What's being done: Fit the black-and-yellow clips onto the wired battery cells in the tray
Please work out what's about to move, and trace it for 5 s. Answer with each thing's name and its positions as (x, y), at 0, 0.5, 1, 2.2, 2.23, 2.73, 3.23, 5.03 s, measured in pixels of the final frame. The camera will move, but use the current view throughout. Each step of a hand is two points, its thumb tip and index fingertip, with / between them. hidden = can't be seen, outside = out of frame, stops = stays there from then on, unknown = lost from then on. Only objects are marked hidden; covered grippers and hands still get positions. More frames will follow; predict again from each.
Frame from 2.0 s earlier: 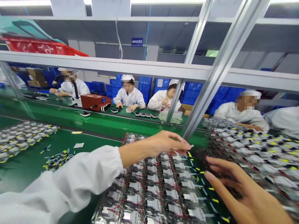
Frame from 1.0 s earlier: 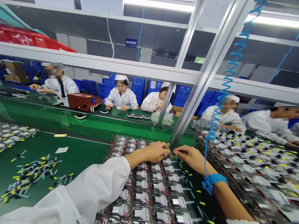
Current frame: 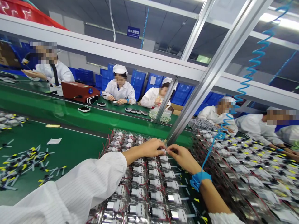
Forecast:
black-and-yellow clip: (168, 151) (168, 151) (167, 151) (168, 152) (168, 152) (168, 151) (168, 151) (166, 166)
left hand: (165, 155)/(166, 151) (166, 154)/(166, 152) (165, 154)/(166, 152) (166, 154)/(166, 152) (165, 154)/(166, 152) (165, 154)/(166, 150) (166, 155)/(165, 151) (74, 157)/(76, 157)

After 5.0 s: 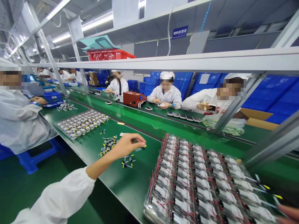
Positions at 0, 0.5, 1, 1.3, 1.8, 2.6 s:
black-and-yellow clip: (142, 147) (246, 159) (238, 157) (251, 161) (243, 161) (245, 161)
left hand: (146, 145)/(146, 145) (249, 151)/(248, 149) (228, 161)/(238, 165) (236, 163)/(241, 163) (239, 165)/(238, 160) (241, 166)/(238, 161)

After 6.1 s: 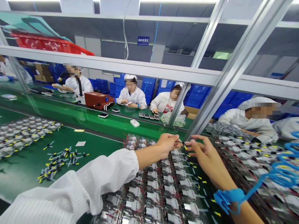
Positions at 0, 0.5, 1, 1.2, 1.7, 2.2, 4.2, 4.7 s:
black-and-yellow clip: (184, 144) (190, 145) (180, 142) (178, 142) (178, 143) (178, 143) (183, 151) hidden
black-and-yellow clip: hidden hidden hidden hidden hidden hidden (120, 186) (145, 205)
left hand: (182, 135)/(180, 140) (170, 148)/(178, 149) (173, 147)/(177, 146) (176, 148)/(177, 145) (176, 149)/(176, 146) (176, 149)/(176, 147) (106, 184)/(111, 185) outside
right hand: (189, 140)/(191, 139) (186, 146)/(185, 147) (178, 144)/(179, 146) stops

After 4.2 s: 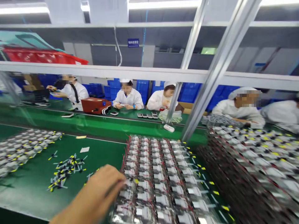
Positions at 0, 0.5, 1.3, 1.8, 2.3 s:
black-and-yellow clip: (131, 182) (154, 195) (202, 221) (200, 220) (197, 220)
left hand: (118, 181)/(122, 182) outside outside/(194, 216) outside/(192, 218) outside/(192, 220)

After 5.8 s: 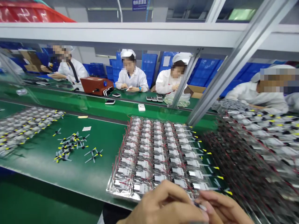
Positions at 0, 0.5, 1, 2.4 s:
black-and-yellow clip: hidden (197, 185) (197, 187) (190, 182)

